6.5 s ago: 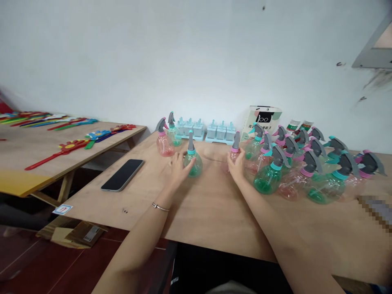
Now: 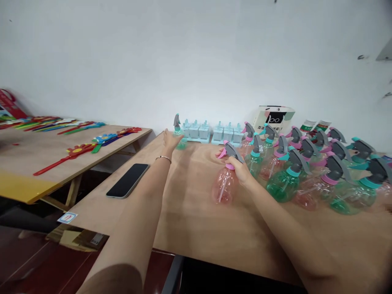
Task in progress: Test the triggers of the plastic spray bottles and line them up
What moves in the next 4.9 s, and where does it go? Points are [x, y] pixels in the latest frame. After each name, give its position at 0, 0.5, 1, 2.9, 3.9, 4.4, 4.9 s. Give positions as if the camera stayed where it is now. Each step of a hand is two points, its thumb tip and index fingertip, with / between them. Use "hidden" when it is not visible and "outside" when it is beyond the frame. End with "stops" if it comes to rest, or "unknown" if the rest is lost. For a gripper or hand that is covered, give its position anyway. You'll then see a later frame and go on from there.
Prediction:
pink spray bottle: [225, 180] [233, 186] [236, 189] hidden [257, 184] stops
green spray bottle: [179, 136] [190, 159] [197, 176] [196, 173] [207, 170] [213, 179] [216, 183]
left hand: [183, 135]/[171, 128] [197, 157]/[187, 150] [204, 176]/[194, 164] [202, 176]/[193, 160] [212, 150]/[215, 139] [210, 152]/[210, 147] [212, 155]/[214, 150]
right hand: [223, 158]/[218, 153] [232, 159]/[225, 152] [241, 160]/[235, 158] unknown

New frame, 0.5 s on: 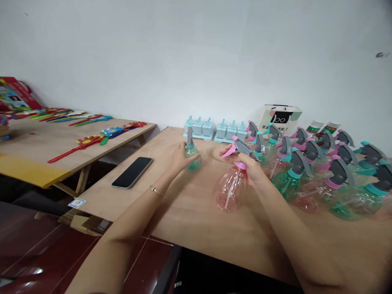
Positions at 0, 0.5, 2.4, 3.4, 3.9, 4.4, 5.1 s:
pink spray bottle: [232, 183] [235, 186] hidden [257, 183] stops
green spray bottle: [192, 154] [198, 171] [197, 168] [207, 166] [212, 175] [215, 179] [216, 175]
left hand: [199, 153]/[189, 146] [205, 172]/[196, 160] [203, 171]/[195, 156] [213, 146]/[217, 135] [211, 148]/[212, 143] [213, 151]/[216, 147] [212, 152]/[214, 149]
right hand: [233, 156]/[226, 149] [242, 157]/[236, 155] unknown

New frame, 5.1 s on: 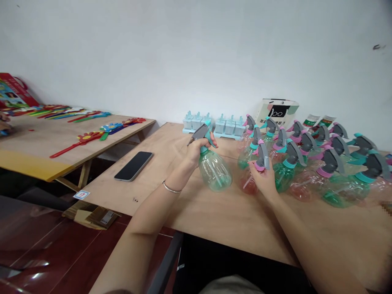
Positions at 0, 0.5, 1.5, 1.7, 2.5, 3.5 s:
green spray bottle: [249, 152] [249, 152] [249, 152] [249, 152] [249, 152] [228, 160]
pink spray bottle: [252, 175] [253, 175] [242, 175] [235, 172] [224, 172] [210, 178]
green spray bottle: [214, 165] [205, 161] [183, 132] [180, 129] stops
right hand: [249, 164]/[255, 160] [249, 164]/[255, 161] [237, 176]/[244, 164] [231, 178]/[238, 163] [215, 181]/[225, 162] [224, 154]/[227, 149]

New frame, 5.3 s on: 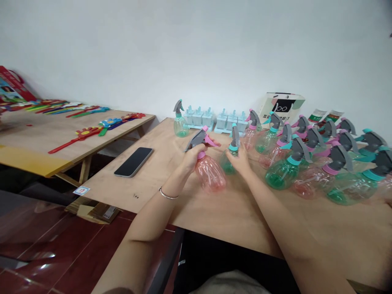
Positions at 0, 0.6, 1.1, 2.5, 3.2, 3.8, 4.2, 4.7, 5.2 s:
green spray bottle: [231, 156] [230, 157] [231, 156] [210, 166] [205, 176] [205, 177] [203, 177] [203, 172] [177, 155]
pink spray bottle: [250, 133] [250, 133] [250, 133] [254, 130] [238, 153] stops
pink spray bottle: [210, 169] [163, 148] [169, 132] stops
left hand: [206, 145]/[210, 143] [164, 131]/[160, 128] [177, 133]/[166, 124] [214, 146]/[216, 142] [208, 152]/[217, 141] [207, 151]/[211, 148] [206, 151]/[210, 149] [207, 149]/[213, 145] [184, 136]/[187, 133]
right hand: [227, 150]/[230, 148] [228, 150]/[231, 149] [229, 155]/[232, 147] [243, 134]/[256, 129] [233, 155]/[240, 147] stops

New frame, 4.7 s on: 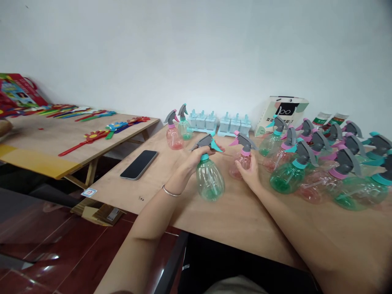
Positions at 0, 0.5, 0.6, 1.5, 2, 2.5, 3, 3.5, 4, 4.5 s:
green spray bottle: [209, 175] [183, 158] [174, 154] [162, 144] stops
pink spray bottle: [241, 159] [241, 159] [242, 160] [240, 160] [233, 159] [212, 165] [216, 170] [218, 177] [218, 173] [216, 173]
green spray bottle: [289, 173] [289, 173] [289, 173] [289, 173] [289, 173] [289, 173] [253, 168] [242, 159] stops
left hand: [212, 152]/[218, 149] [189, 139]/[192, 137] [178, 136]/[179, 134] [159, 130]/[137, 126] [242, 162]/[230, 135] [214, 144]/[213, 137] [214, 150]/[219, 142] [217, 156]/[218, 151] [215, 153]/[217, 150] [217, 153]/[219, 148]
right hand: [236, 161]/[244, 151] [236, 161]/[243, 152] [236, 161]/[244, 153] [239, 162]/[243, 151] [226, 172]/[234, 155] [293, 167]/[326, 159] [247, 163]/[256, 158] [236, 159]/[244, 150] stops

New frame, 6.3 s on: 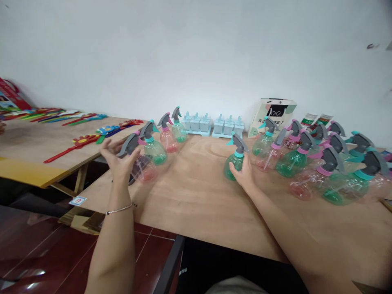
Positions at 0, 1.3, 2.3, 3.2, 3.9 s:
green spray bottle: [235, 163] [221, 171] [216, 172] [217, 163] [202, 153]
pink spray bottle: [271, 154] [262, 153] [243, 160] stops
right hand: [231, 163]/[239, 152] [252, 159]/[266, 148] [234, 169]/[246, 154] stops

